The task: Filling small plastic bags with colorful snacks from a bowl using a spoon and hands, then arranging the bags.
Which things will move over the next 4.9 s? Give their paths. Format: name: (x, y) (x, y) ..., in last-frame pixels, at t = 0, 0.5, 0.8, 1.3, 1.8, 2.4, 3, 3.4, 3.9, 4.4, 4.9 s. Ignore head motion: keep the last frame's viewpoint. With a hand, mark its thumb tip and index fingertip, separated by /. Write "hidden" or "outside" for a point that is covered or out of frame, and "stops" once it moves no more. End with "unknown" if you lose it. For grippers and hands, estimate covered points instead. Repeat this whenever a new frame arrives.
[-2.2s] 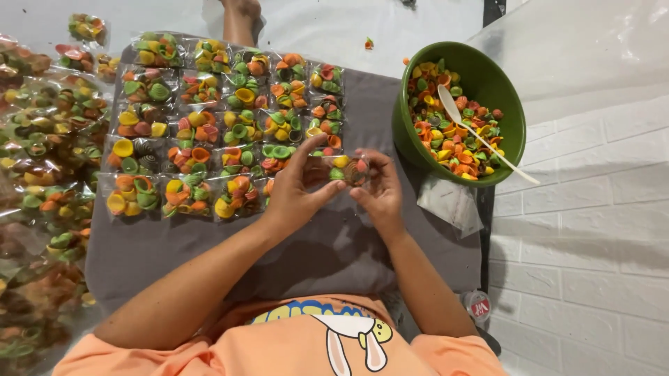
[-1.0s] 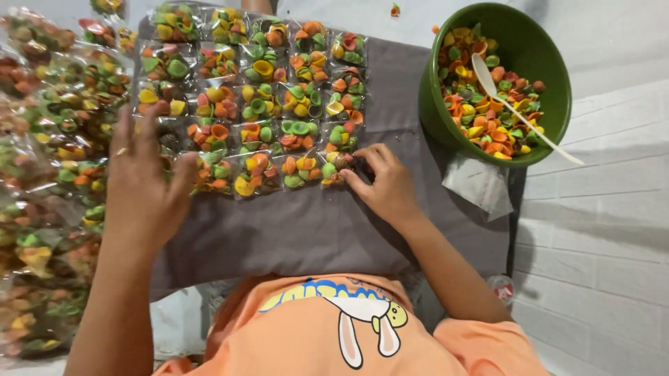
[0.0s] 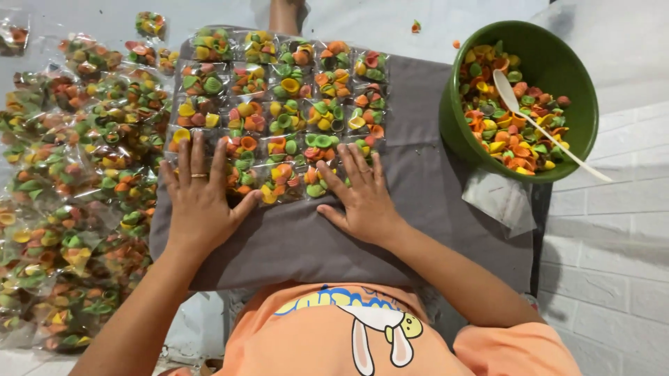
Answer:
small clear plastic snack bag: hidden hidden hidden hidden hidden hidden hidden (421, 211) (390, 212) (391, 221) (397, 219)
left hand: (261, 196)/(223, 140) (235, 94)/(201, 53) (270, 85)/(240, 37) (257, 89)/(246, 39) (315, 216)/(327, 176) (295, 221)/(290, 173) (310, 199)/(334, 168) (400, 265)/(389, 200) (394, 219)/(390, 202) (392, 220)/(389, 213) (401, 227)/(381, 228)
right hand: (317, 209)/(318, 164) (360, 225)/(376, 175) (373, 239)/(393, 192) (394, 243)/(421, 200) (505, 235)/(511, 216) (508, 232)/(515, 232) (517, 233)/(519, 230) (424, 233)/(422, 226) (391, 227)/(401, 197) (383, 237)/(386, 226) (410, 243)/(425, 219)

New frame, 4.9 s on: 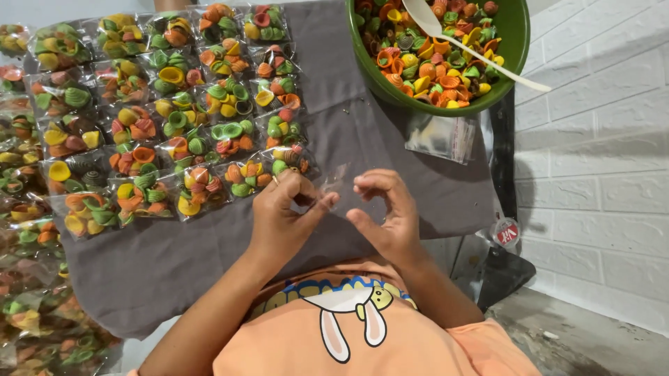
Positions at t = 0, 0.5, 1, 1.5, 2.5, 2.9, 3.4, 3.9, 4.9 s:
small clear plastic snack bag: (329, 188) (339, 194) (344, 188) (343, 190) (349, 188) (339, 196) (335, 194) (329, 184) (320, 184)
left hand: (337, 195)/(316, 202) (338, 200)/(326, 203) (333, 193)/(331, 181) (329, 187)/(330, 186) (342, 202)/(336, 181) (324, 207)/(342, 165) (328, 209)/(344, 176) (314, 196)/(335, 167) (299, 182)/(329, 180)
right hand: (347, 209)/(358, 180) (341, 206)/(339, 192) (348, 189)/(350, 189) (344, 198)/(348, 186) (349, 203)/(349, 203) (337, 217)/(335, 216) (336, 214)/(325, 199) (334, 215)/(338, 178) (484, 60)/(488, 48)

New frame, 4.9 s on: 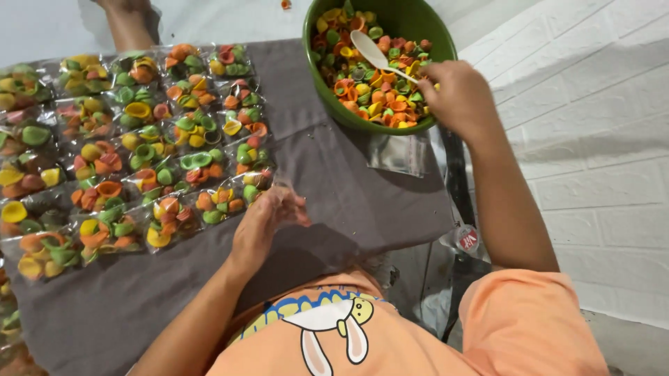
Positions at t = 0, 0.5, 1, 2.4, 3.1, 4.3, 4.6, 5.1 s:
small clear plastic snack bag: (286, 202) (291, 203) (289, 201) (311, 178) (314, 183) (308, 170) (309, 170) (314, 172)
white plastic spoon: (398, 72) (411, 38) (426, 68) (376, 144) (367, 134) (438, 97) (435, 94) (419, 101)
left hand: (265, 201)/(294, 197) (272, 200)/(302, 203) (270, 200)/(299, 200) (292, 168)/(318, 162) (292, 163)/(329, 168) (317, 187)/(318, 144) (317, 190)/(320, 145) (314, 189)/(315, 143)
right hand: (423, 84)/(425, 74) (433, 48)/(431, 47) (460, 77)/(448, 65) (416, 149)/(406, 138) (419, 133)/(414, 128) (471, 98)/(473, 100) (467, 100)/(464, 90) (451, 109)/(445, 101)

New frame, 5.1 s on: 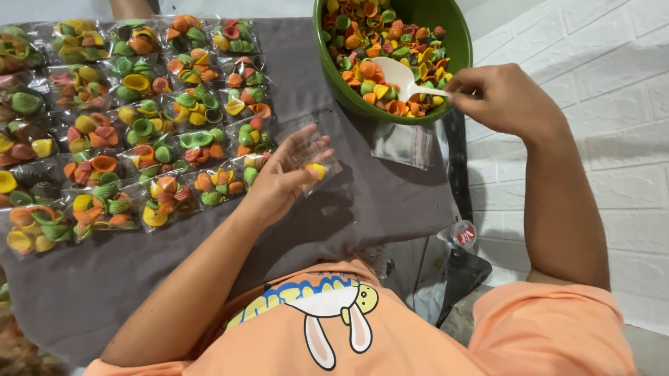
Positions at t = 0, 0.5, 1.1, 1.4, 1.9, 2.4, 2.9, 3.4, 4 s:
small clear plastic snack bag: (314, 159) (311, 157) (310, 148) (315, 152) (314, 169) (322, 166) (327, 167) (337, 181) (333, 175)
white plastic spoon: (425, 91) (435, 85) (430, 86) (428, 88) (434, 83) (440, 77) (451, 81) (414, 127) (397, 135)
left hand: (313, 177)/(315, 129) (310, 181)/(318, 133) (313, 175)/(317, 130) (311, 178)/(324, 137) (314, 172)/(324, 149) (322, 181)/(330, 147) (328, 198)/(333, 145) (333, 211)/(338, 143) (330, 205)/(341, 161)
right hand: (458, 100)/(452, 92) (466, 95)/(461, 85) (463, 98)/(455, 86) (460, 99)/(455, 87) (466, 94)/(460, 85) (471, 88)/(466, 77) (482, 91)/(478, 83) (451, 135)/(444, 125) (438, 142)/(427, 125)

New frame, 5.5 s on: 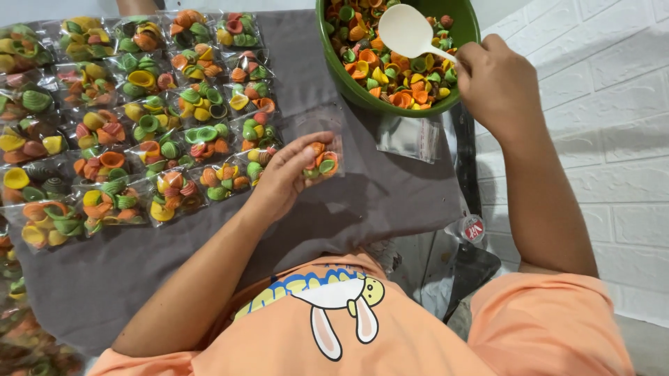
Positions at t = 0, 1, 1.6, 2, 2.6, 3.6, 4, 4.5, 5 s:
small clear plastic snack bag: (322, 155) (322, 148) (320, 152) (325, 152) (325, 155) (325, 156) (319, 168) (299, 185) (315, 192)
white plastic spoon: (440, 52) (434, 56) (437, 61) (430, 52) (417, 61) (413, 102) (419, 54) (401, 48) (401, 48)
left hand: (311, 150)/(329, 137) (325, 175)/(330, 133) (326, 183)/(329, 133) (331, 181)/(331, 136) (330, 182)/(332, 136) (330, 184)/(332, 137) (317, 164)/(331, 157) (300, 174)/(318, 170) (301, 185)/(306, 179)
right hand: (464, 66)/(466, 62) (459, 66)/(459, 62) (460, 72)/(459, 60) (456, 64)/(454, 55) (446, 71)/(442, 62) (452, 107)/(450, 100) (444, 68)/(442, 61) (317, 185)/(322, 167) (341, 185)/(343, 174)

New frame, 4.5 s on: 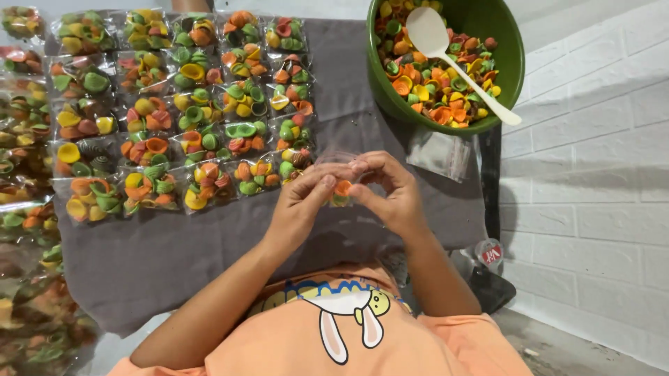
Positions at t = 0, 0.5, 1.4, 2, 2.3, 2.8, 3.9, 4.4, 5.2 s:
small clear plastic snack bag: (339, 185) (351, 194) (361, 204) (355, 181) (365, 165) (275, 193) (64, 267) (81, 242) (81, 242)
empty clear plastic bag: hidden hidden hidden hidden hidden hidden (425, 135) (425, 153) (330, 187)
left hand: (336, 175)/(354, 172) (334, 185)/(339, 180) (356, 212)/(354, 194) (349, 207)/(342, 171) (337, 211)/(347, 168) (293, 200)/(263, 148) (91, 237)/(55, 207) (325, 193)/(325, 153) (330, 177)/(335, 176)
right hand: (349, 187)/(355, 170) (371, 190)/(374, 179) (384, 208)/(375, 214) (347, 209)/(361, 181) (358, 170)/(366, 158) (323, 189)/(325, 165) (405, 154)/(414, 135) (405, 178)/(406, 170) (349, 179)/(352, 157)

